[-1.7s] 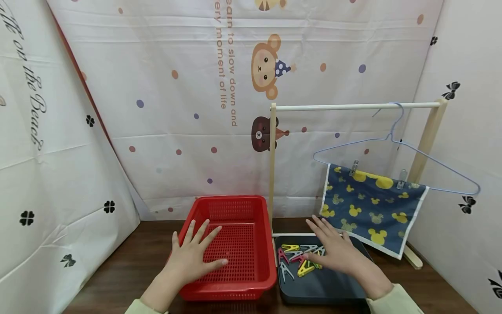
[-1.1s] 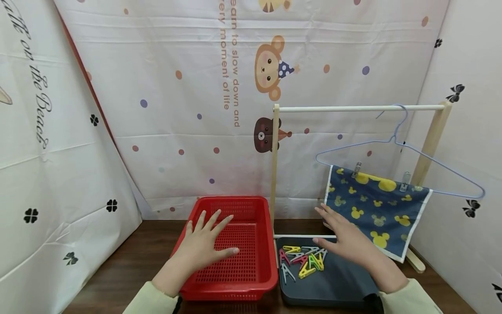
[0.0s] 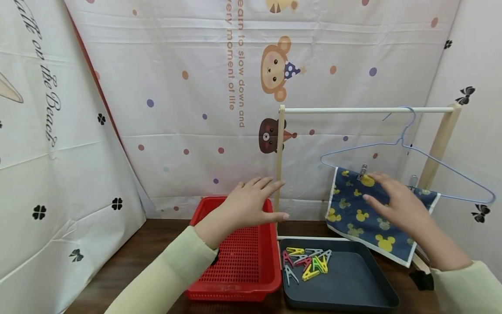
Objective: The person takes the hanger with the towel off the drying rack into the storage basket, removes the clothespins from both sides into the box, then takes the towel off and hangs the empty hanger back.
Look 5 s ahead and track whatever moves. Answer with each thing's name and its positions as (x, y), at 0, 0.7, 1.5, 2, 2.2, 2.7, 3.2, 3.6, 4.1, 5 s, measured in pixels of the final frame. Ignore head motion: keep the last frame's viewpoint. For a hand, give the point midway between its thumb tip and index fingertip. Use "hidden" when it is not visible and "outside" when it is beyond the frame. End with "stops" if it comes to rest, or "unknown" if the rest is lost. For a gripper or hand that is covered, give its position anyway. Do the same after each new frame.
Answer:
light blue wire hanger: (401, 144) (401, 144) (400, 144) (401, 141) (403, 133) (397, 130) (384, 127) (369, 127) (331, 145) (270, 155)
blue towel with yellow mouse print: (378, 216) (378, 216) (374, 213) (377, 213) (378, 205) (377, 212) (359, 222) (340, 226) (300, 241) (259, 245)
gray clothespin: (362, 172) (362, 172) (362, 172) (363, 170) (362, 164) (358, 169) (342, 174) (323, 175) (287, 186) (239, 196)
gray clothespin: (413, 182) (413, 182) (411, 185) (413, 183) (414, 176) (415, 174) (402, 177) (382, 183) (343, 203) (291, 208)
left hand: (288, 201) (327, 186) (342, 181) (345, 180) (340, 174) (322, 160) (300, 157) (283, 160) (251, 162) (196, 175)
right hand: (369, 187) (419, 151) (435, 156) (439, 153) (442, 145) (443, 137) (428, 136) (406, 141) (361, 165) (296, 172)

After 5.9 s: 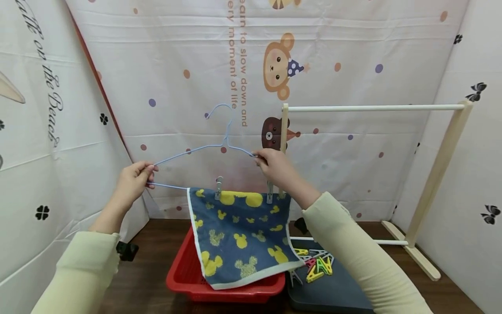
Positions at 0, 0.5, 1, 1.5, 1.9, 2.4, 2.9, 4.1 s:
light blue wire hanger: (226, 145) (203, 141) (213, 154) (225, 165) (234, 167) (232, 180) (231, 189) (235, 202)
blue towel with yellow mouse print: (242, 237) (216, 227) (226, 238) (235, 243) (238, 241) (237, 250) stops
gray clothespin: (218, 188) (196, 183) (207, 195) (220, 204) (228, 203) (226, 223) (226, 227) (226, 239)
gray clothespin: (270, 193) (246, 186) (255, 200) (265, 207) (272, 205) (274, 221) (271, 225) (272, 234)
left hand: (154, 168) (128, 164) (145, 176) (160, 186) (178, 183) (195, 193) (197, 202) (202, 216)
right hand: (254, 158) (247, 163) (253, 177) (266, 188) (275, 190) (274, 201) (270, 207) (331, 217)

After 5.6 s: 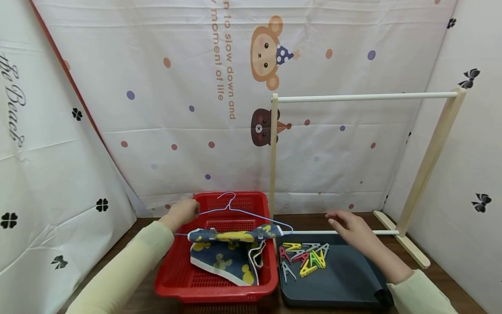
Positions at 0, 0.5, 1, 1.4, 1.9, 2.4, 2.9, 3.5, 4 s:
gray clothespin: (261, 234) (261, 245) stops
left hand: (196, 218) (199, 215) (209, 213) (215, 233) (215, 242) (213, 243) (212, 241) (212, 235) (212, 229)
right hand: (330, 222) (331, 220) (326, 224) (317, 236) (304, 248) (303, 252) (301, 251) stops

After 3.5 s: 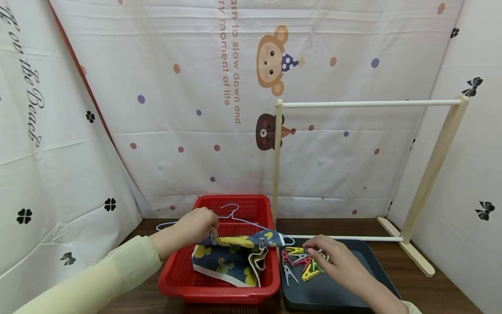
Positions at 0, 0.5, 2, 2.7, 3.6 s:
gray clothespin: (214, 235) (214, 230) (257, 219) (261, 212) (299, 222)
left hand: (217, 236) (217, 229) (255, 222) (259, 215) (245, 224)
right hand: (305, 254) (304, 251) (267, 220) (262, 218) (303, 231)

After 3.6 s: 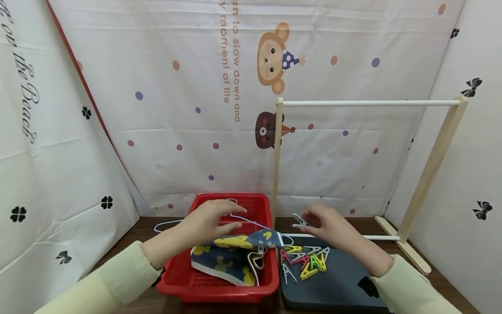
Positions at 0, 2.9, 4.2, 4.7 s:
gray clothespin: (300, 222) (341, 268) stops
left hand: (244, 223) (248, 237) (266, 254) (264, 250)

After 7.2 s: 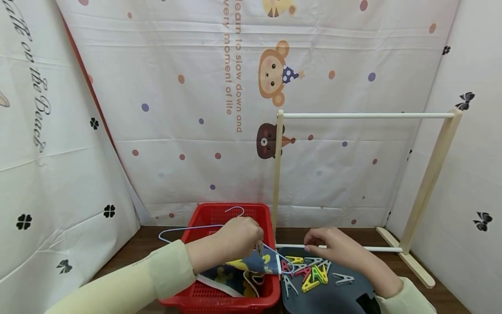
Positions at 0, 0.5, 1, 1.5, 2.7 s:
gray clothespin: (260, 247) (266, 219) (274, 207) (276, 207) (327, 241)
left hand: (261, 249) (265, 222) (271, 210) (273, 210) (242, 233)
right hand: (306, 253) (298, 240) (285, 216) (279, 213) (331, 249)

